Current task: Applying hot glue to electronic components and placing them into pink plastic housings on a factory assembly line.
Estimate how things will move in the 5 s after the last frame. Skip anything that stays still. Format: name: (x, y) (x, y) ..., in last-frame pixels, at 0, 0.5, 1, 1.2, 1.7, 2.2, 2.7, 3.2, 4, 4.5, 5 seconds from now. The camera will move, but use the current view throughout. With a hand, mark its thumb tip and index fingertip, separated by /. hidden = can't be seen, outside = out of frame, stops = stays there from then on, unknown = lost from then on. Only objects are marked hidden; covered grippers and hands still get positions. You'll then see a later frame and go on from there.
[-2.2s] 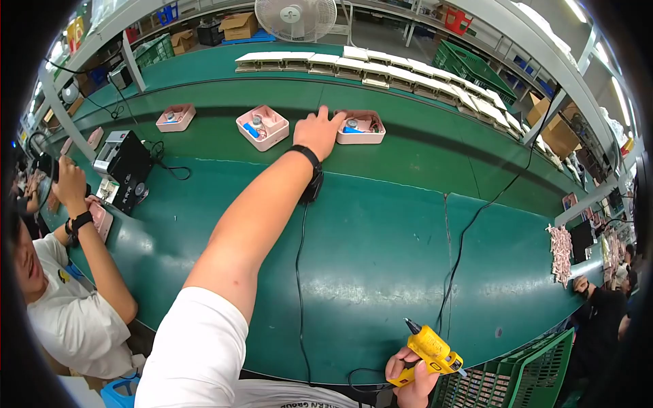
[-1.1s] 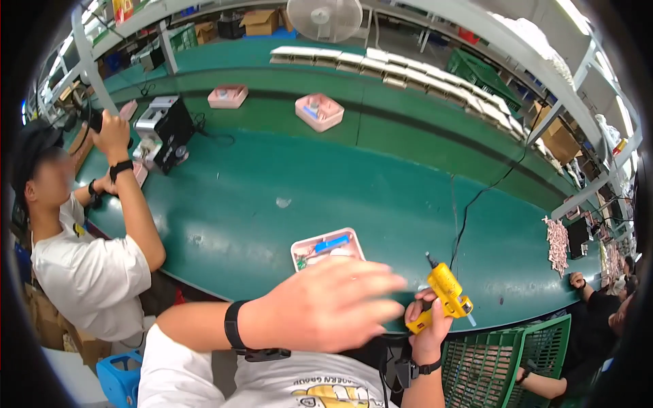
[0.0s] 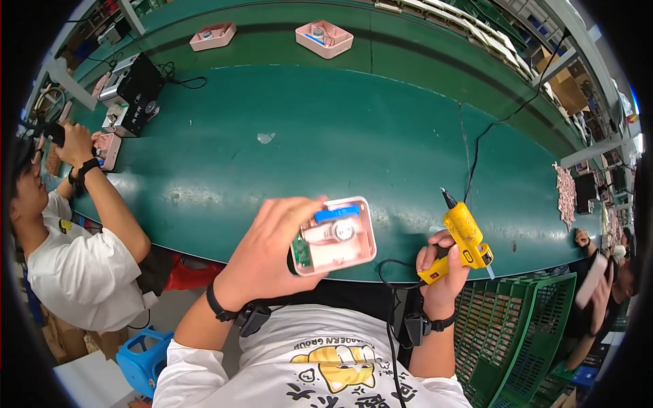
yellow hot glue gun: (465, 235) (448, 248) (371, 240) (363, 240) (410, 255) (413, 259) (412, 250) (414, 260) (373, 256) (373, 243) (460, 221)
pink plastic housing: (333, 236) (341, 253) (332, 253) (332, 253) (332, 253) (332, 253) (333, 253) (333, 251) (332, 254) (328, 251) (318, 208)
blue cylindrical battery: (337, 213) (351, 235) (301, 183) (308, 188) (329, 222) (341, 236) (339, 235) (340, 232) (333, 234) (320, 229) (316, 188)
left hand: (323, 265)/(321, 203) (358, 234)/(354, 222) (308, 188)/(304, 171) (313, 198)/(311, 173) (325, 234)/(327, 213) (334, 244)/(332, 231) (327, 229)/(325, 221) (328, 229)/(329, 221) (308, 241)/(332, 219) (304, 241)/(332, 218) (298, 186)/(312, 182)
right hand: (457, 247)/(445, 241) (441, 264)/(432, 253) (364, 262)/(361, 245) (355, 261)/(355, 245) (398, 272)/(398, 261) (402, 275)/(401, 263) (400, 264)/(398, 255) (401, 278)/(401, 266) (364, 280)/(362, 272) (363, 263)/(359, 250) (454, 235)/(441, 233)

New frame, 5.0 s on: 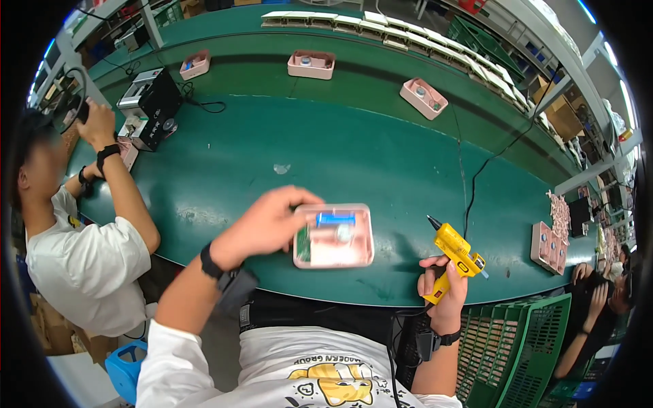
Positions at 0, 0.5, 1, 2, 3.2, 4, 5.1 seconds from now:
yellow hot glue gun: (456, 250) (480, 259) (485, 270) (474, 256) (449, 279) (379, 275) (400, 266)
pink plastic housing: (334, 236) (362, 98) (433, 133) stops
pink plastic housing: (311, 64) (311, 64) (311, 64) (304, 241) (329, 281) stops
blue cylindrical battery: (336, 218) (362, 91) (393, 86) (393, 86) (393, 86) hidden hidden
blue cylindrical battery: hidden hidden hidden (323, 224) (336, 267) (319, 241) (326, 251)
left hand: (312, 215)/(324, 212) (364, 95)/(366, 90) (327, 81)/(325, 61) (324, 270)/(328, 225) (311, 277)/(307, 273) (308, 258)/(307, 240) (314, 257)/(307, 249)
right hand: (451, 262)/(439, 261) (473, 274)/(460, 263) (480, 287)/(466, 280) (471, 268)/(457, 264) (441, 296)/(434, 286) (371, 299)/(367, 298) (391, 286)/(390, 286)

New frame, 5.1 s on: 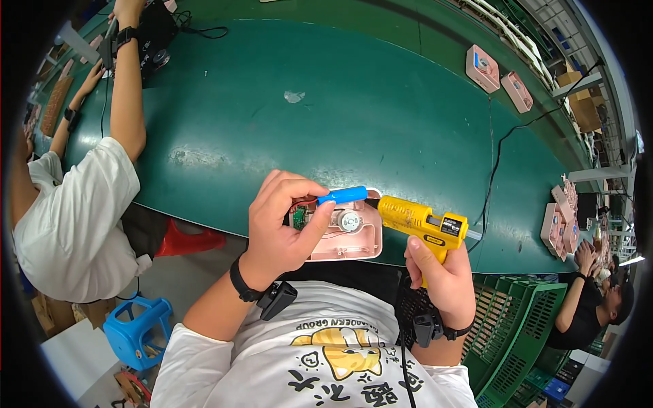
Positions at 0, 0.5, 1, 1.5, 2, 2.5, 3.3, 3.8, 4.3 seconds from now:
yellow hot glue gun: (422, 221) (428, 229) (419, 232) (420, 238) (414, 240) (384, 238) (475, 220) (465, 222) (469, 222)
pink plastic housing: (339, 224) (339, 224) (333, 230) (332, 228) (330, 228) (327, 226) (358, 143) (460, 23) (460, 23)
pink plastic housing: outside outside outside outside outside outside outside outside (353, 4)
blue cylindrical battery: (343, 196) (351, 200) (349, 197) (344, 202) (337, 200) (324, 199) (362, 120) (452, 16) (452, 16)
blue cylindrical battery: outside outside outside outside outside outside outside outside (341, 1)
left hand: (327, 203)/(321, 192) (327, 212)/(324, 200) (331, 207)/(329, 198) (327, 207)/(322, 198) (317, 206)/(315, 196) (302, 215)/(323, 192) (314, 129)/(323, 123) (355, 36)/(356, 14) (368, 24)/(360, 5)
right hand: (411, 243)/(408, 242) (418, 243)/(409, 234) (409, 252)/(406, 246) (409, 257)/(403, 255) (398, 259)/(393, 247) (371, 260)/(368, 248) (466, 232)/(452, 226) (455, 234)/(444, 227) (461, 234)/(447, 229)

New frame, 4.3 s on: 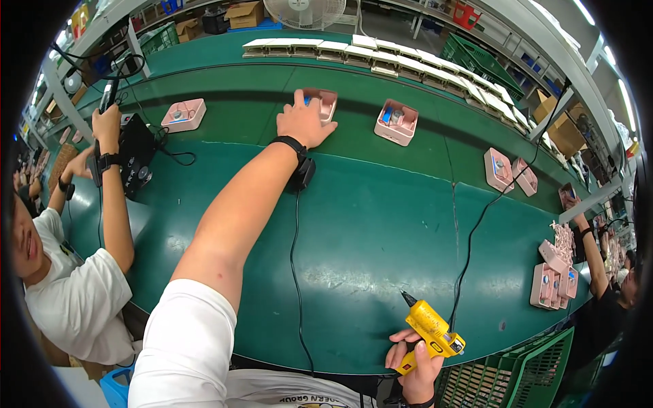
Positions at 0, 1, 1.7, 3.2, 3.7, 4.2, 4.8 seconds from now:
yellow hot glue gun: (432, 328) (427, 322) (426, 325) (356, 331) (356, 334) (363, 335) (361, 317)
pink plastic housing: (317, 104) (271, 337) (277, 336) (277, 336) (277, 336) (277, 336) (281, 329)
blue cylindrical battery: (307, 101) (281, 322) (282, 319) (281, 307) (284, 308) (289, 316) (291, 308)
left hand: (327, 129)/(318, 108) (273, 319)/(267, 310) (273, 316)/(269, 308) (276, 316)/(266, 305) (276, 316)/(265, 307) (275, 326)/(271, 318) (271, 311)/(273, 299)
right hand: (422, 343)/(410, 338) (416, 334)/(406, 329) (410, 339)/(402, 333) (343, 348)/(345, 350) (343, 350)/(344, 352) (351, 349)/(347, 334) (350, 339)/(348, 326)

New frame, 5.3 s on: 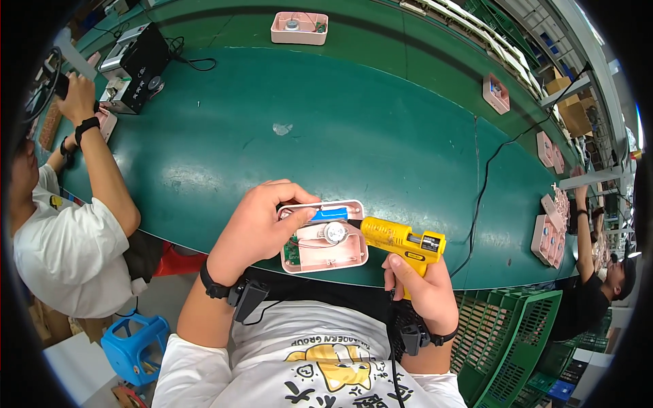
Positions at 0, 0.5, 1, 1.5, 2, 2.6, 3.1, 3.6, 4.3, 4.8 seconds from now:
yellow hot glue gun: (402, 240) (376, 247) (373, 241) (435, 223) (469, 215) (469, 212) (468, 226) (462, 225) (469, 228) (471, 224)
pink plastic housing: (322, 237) (322, 238) (325, 236) (320, 235) (409, 85) (443, 64) stops
pink plastic housing: (299, 28) (299, 28) (299, 28) (299, 28) (299, 28) (299, 28) (347, 33) (369, 38) (325, 12) (263, 179)
blue cylindrical battery: (328, 214) (328, 215) (332, 213) (328, 211) (405, 76) (431, 56) (431, 56) (431, 56) hidden hidden
blue cylindrical battery: hidden hidden hidden hidden hidden hidden hidden (363, 47) (333, 97) (299, 164)
left hand: (311, 215)/(314, 205) (296, 222)/(316, 201) (292, 227)/(317, 202) (282, 220)/(298, 202) (381, 92)/(380, 75) (337, 57)/(334, 39) (345, 53)/(349, 46) (324, 60)/(334, 43) (342, 43)/(338, 30) (306, 223)/(299, 200)
right hand: (391, 259)/(386, 262) (365, 264)/(359, 259) (359, 263)/(356, 253) (421, 241)/(406, 233) (468, 234)/(454, 224) (471, 239)/(454, 229) (462, 234)/(448, 230) (453, 233)/(442, 230) (461, 236)/(448, 230) (463, 230)/(448, 227)

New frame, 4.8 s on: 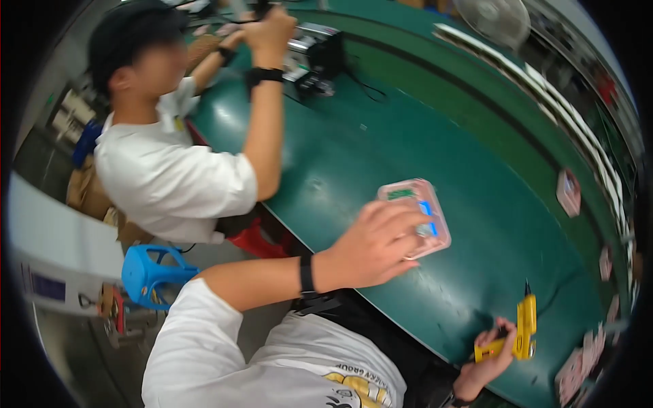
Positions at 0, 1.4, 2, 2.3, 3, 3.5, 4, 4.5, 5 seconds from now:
yellow hot glue gun: (524, 326) (456, 321) (444, 303) (470, 311) (473, 328) (465, 336) (472, 333) (467, 331) (461, 338)
pink plastic housing: (414, 217) (421, 298) stops
blue cylindrical battery: (428, 218) (431, 260) (426, 256) (439, 275) (438, 278) (435, 284) (431, 283) stops
left hand: (409, 268)/(417, 247) (407, 264)/(403, 262) (406, 262)/(399, 261) (420, 270)/(418, 263) (418, 281)/(423, 280) (415, 283)/(425, 281) (416, 276)/(429, 269) stops
right hand: (516, 329)/(506, 322) (448, 334)/(442, 322) (430, 319)/(427, 314) (453, 325)/(450, 313) (458, 338)/(458, 328) (448, 346)/(449, 343) (457, 340)/(457, 328) (449, 341)/(452, 330) (441, 351)/(442, 343)

